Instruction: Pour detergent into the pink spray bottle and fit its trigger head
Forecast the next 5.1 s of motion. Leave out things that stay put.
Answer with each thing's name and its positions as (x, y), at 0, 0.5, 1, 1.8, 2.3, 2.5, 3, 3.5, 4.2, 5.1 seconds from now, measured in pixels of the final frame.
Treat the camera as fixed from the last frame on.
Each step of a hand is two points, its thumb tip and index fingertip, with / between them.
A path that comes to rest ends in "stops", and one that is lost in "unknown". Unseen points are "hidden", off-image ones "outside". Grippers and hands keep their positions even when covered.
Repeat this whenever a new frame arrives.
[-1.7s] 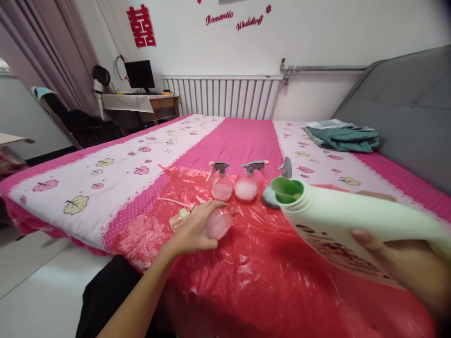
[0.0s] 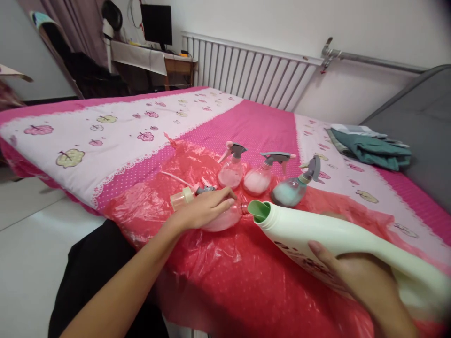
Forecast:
white detergent jug with green spout: (335, 247) (338, 249) (334, 249) (349, 253) (349, 251) (350, 245) (345, 237) (345, 246) (350, 250) (355, 254)
left hand: (234, 200)/(233, 206) (234, 198)/(233, 204) (234, 204)/(240, 208) (237, 198)/(241, 201) (239, 196)/(241, 199) (239, 195)/(240, 197) (238, 192)/(237, 192) (239, 195)/(239, 197) stops
right hand: (308, 234)/(314, 223) (307, 235)/(323, 233) (309, 240)/(323, 236) (304, 235)/(322, 226) (304, 233)/(317, 224) (305, 231)/(316, 226) (307, 228)/(318, 214) (308, 228)/(316, 224) (338, 228)/(323, 216) (345, 224)/(352, 196)

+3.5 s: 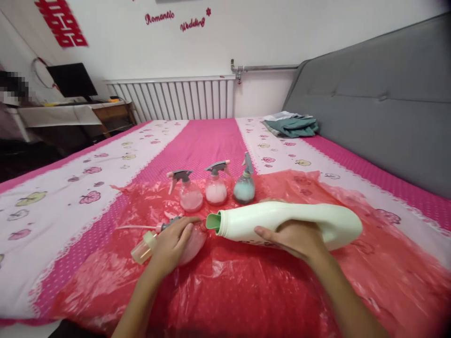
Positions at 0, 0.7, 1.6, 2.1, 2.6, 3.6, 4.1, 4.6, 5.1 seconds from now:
left hand: (192, 223)/(200, 223) (191, 225)/(200, 224) (192, 226)/(199, 223) (191, 225)/(185, 223) (192, 224)/(186, 225) (192, 224)/(187, 227) (193, 224)/(189, 228) (192, 224)/(192, 227) (192, 224)/(188, 221)
right hand: (254, 224)/(264, 214) (267, 214)/(267, 205) (269, 209)/(272, 183) (268, 210)/(270, 188) (266, 209)/(268, 197) (265, 209)/(272, 213) (265, 209)/(270, 209) (266, 209)/(271, 211) (265, 208)/(274, 213)

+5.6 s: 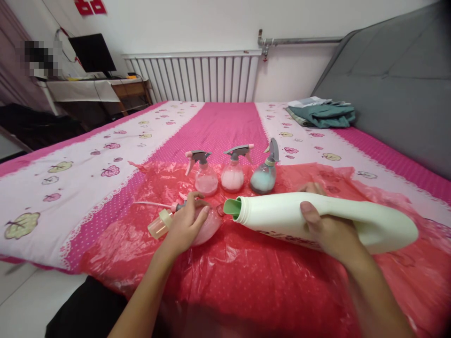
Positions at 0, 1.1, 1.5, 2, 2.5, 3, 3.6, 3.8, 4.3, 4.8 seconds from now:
right hand: (298, 198)/(300, 203) (299, 197)/(300, 193) (297, 198)/(301, 198) (299, 198)/(299, 199) (298, 198)/(300, 197) (298, 198)/(302, 199) (298, 197)/(302, 206) (297, 198)/(302, 207) (298, 198)/(301, 198) (298, 198)/(302, 207)

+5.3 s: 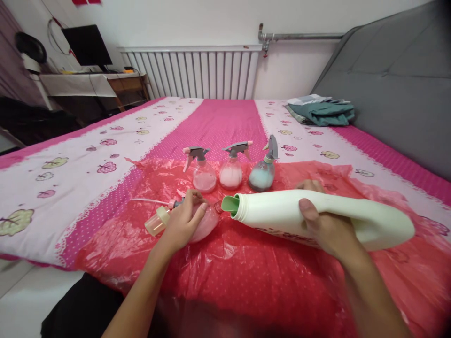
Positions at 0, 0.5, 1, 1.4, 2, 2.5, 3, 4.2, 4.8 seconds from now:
right hand: (295, 196)/(297, 202) (296, 196)/(298, 202) (296, 195)/(299, 195) (296, 196)/(298, 198) (297, 196)/(296, 200) (296, 197)/(299, 190) (297, 196)/(298, 201) (297, 196)/(297, 201) (296, 197)/(298, 197)

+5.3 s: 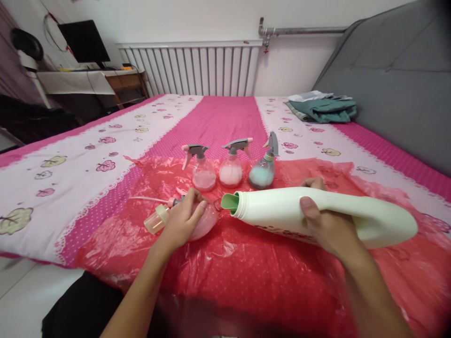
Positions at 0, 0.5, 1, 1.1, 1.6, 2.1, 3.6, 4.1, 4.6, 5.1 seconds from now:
left hand: (206, 200)/(202, 204) (206, 201)/(203, 200) (206, 201)/(203, 204) (206, 201)/(204, 200) (205, 200)/(203, 192) (206, 201)/(203, 200) (206, 201)/(203, 193) (207, 201)/(203, 202) stops

